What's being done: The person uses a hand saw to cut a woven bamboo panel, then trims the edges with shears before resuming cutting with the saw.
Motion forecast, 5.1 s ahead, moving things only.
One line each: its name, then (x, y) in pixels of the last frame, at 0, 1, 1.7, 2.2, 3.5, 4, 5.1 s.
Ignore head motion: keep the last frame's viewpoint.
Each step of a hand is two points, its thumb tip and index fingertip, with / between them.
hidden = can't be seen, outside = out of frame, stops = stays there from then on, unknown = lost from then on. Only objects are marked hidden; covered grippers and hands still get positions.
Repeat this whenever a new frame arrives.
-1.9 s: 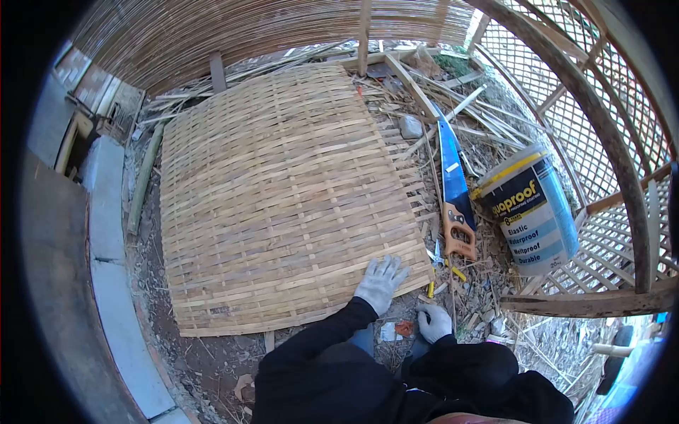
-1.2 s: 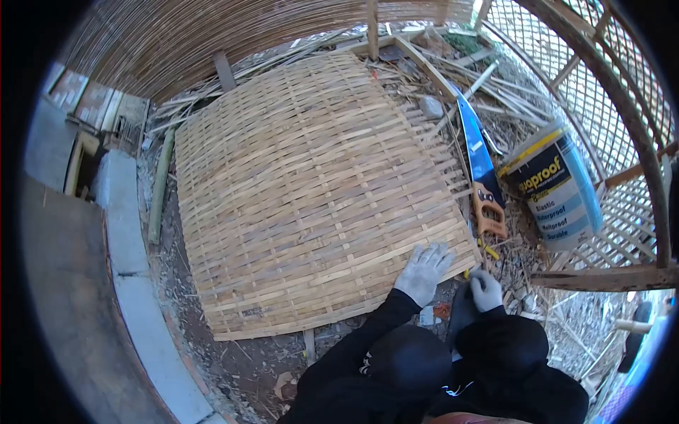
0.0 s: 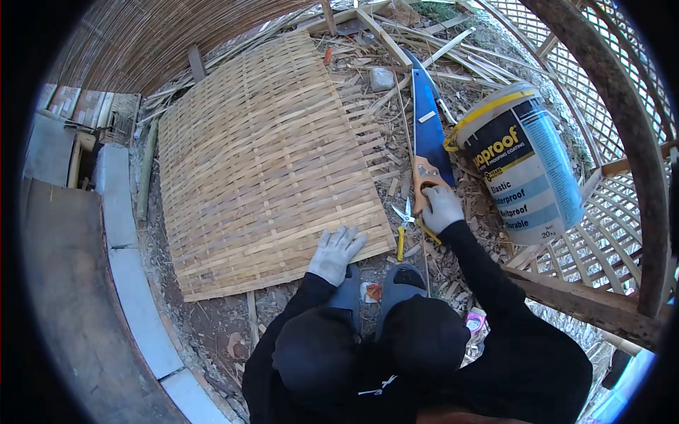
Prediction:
hand saw with wooden handle: (429, 138) (448, 168) (370, 113) (359, 110) (385, 120) (422, 163) (417, 175)
left hand: (344, 259)/(363, 237) (336, 124)/(332, 110) (331, 102)/(327, 95) (332, 102)/(324, 92) (333, 103)/(324, 93) (346, 87)/(343, 78) (356, 92)/(353, 88)
right hand: (427, 206)/(426, 193) (460, 235)/(462, 227) (387, 145)/(390, 140) (373, 135)/(378, 131) (404, 155)/(407, 153) (431, 218)/(437, 214) (418, 229)/(423, 225)

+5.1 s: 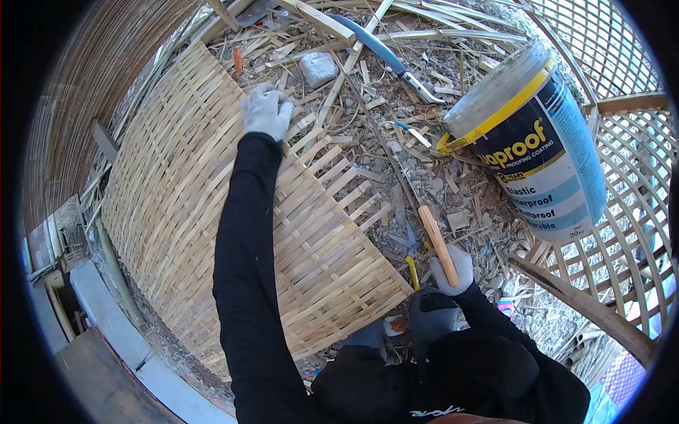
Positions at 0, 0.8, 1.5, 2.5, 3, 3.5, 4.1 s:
left hand: (292, 104)/(285, 98) (314, 120)/(303, 116) (318, 131)/(312, 122) (322, 131)/(316, 120) (323, 142)/(313, 135) (325, 142)/(313, 136) (329, 140)/(322, 133)

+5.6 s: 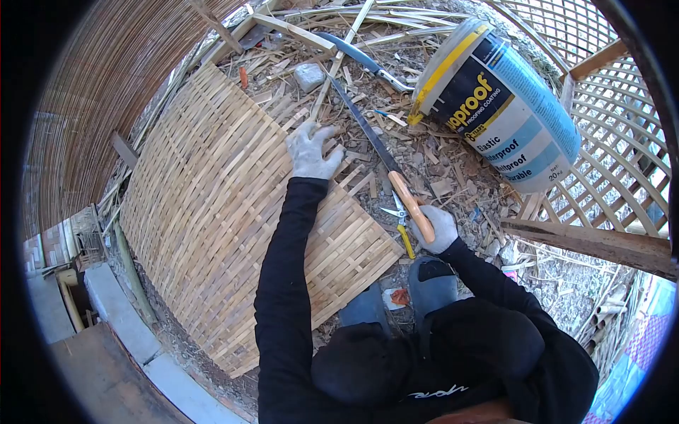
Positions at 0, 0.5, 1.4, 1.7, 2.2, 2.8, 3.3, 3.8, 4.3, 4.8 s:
hand saw with wooden handle: (385, 158) (385, 158) (391, 141) (357, 128) (318, 129) (331, 130) (307, 128) (278, 102) (278, 106) (316, 131)
left hand: (340, 153)/(335, 139) (346, 156)/(346, 142) (316, 145)/(307, 137) (270, 130)/(260, 128) (256, 123)/(244, 123) stops
right hand: (411, 227)/(416, 214) (410, 227)/(416, 213) (437, 201)/(438, 190) (422, 183)/(417, 173) (386, 133)/(372, 142) (421, 116)/(386, 126) (365, 145)/(352, 136) (316, 97)/(306, 102) (321, 103)/(310, 112) (383, 135)/(363, 141)

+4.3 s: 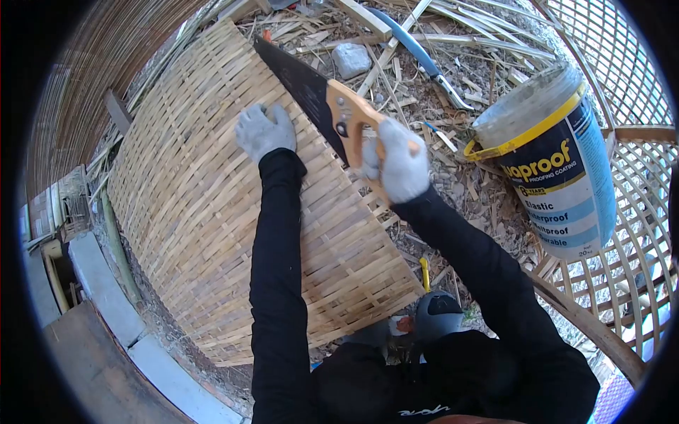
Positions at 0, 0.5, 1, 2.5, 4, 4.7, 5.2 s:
hand saw with wooden handle: (320, 108) (366, 154) (314, 96) (330, 115) (349, 127) (324, 102) (315, 97)
right hand: (384, 121)/(364, 126) (453, 187)/(423, 182) (366, 107)/(352, 123) (389, 134)/(369, 143) (435, 165)/(415, 154) (387, 124)/(368, 125) (376, 120)/(356, 121)

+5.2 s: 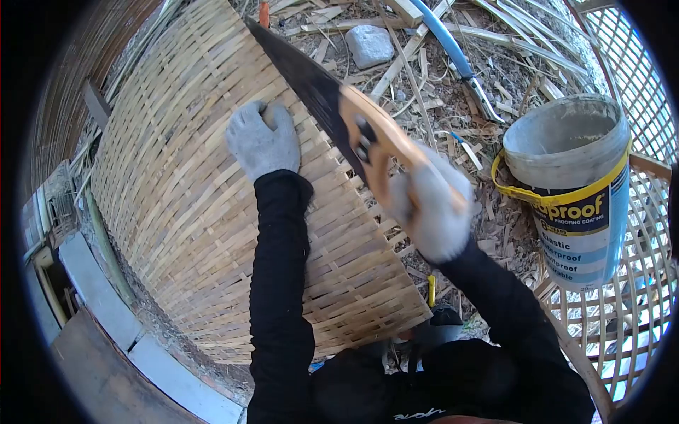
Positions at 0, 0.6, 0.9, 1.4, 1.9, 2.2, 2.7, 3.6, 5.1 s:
hand saw with wooden handle: (335, 114) (380, 170) (331, 113) (377, 162) (319, 87) (367, 156) (317, 94) (327, 93) (320, 91)
right hand: (422, 163)/(389, 151) (482, 248)/(448, 209) (408, 145)/(383, 140) (473, 244)/(442, 210) (389, 110)/(363, 123) (461, 225)/(429, 196) (391, 122)/(364, 127) (400, 117)/(378, 137) (388, 127)/(361, 125)

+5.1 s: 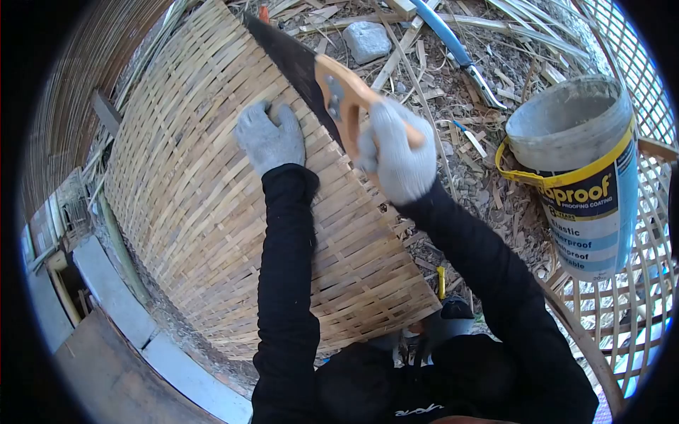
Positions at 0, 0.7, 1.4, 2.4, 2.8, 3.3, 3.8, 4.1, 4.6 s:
hand saw with wooden handle: (313, 85) (343, 130) (380, 176) (305, 87) (374, 169) (322, 98) (360, 153) (334, 94) (421, 117)
right hand: (379, 114)/(355, 115) (418, 196)/(398, 168) (457, 248)/(435, 214) (357, 129)/(347, 112) (458, 250)/(432, 216) (383, 146)/(368, 126) (431, 224)/(415, 193) (409, 133)/(384, 119) (451, 211)/(458, 172)

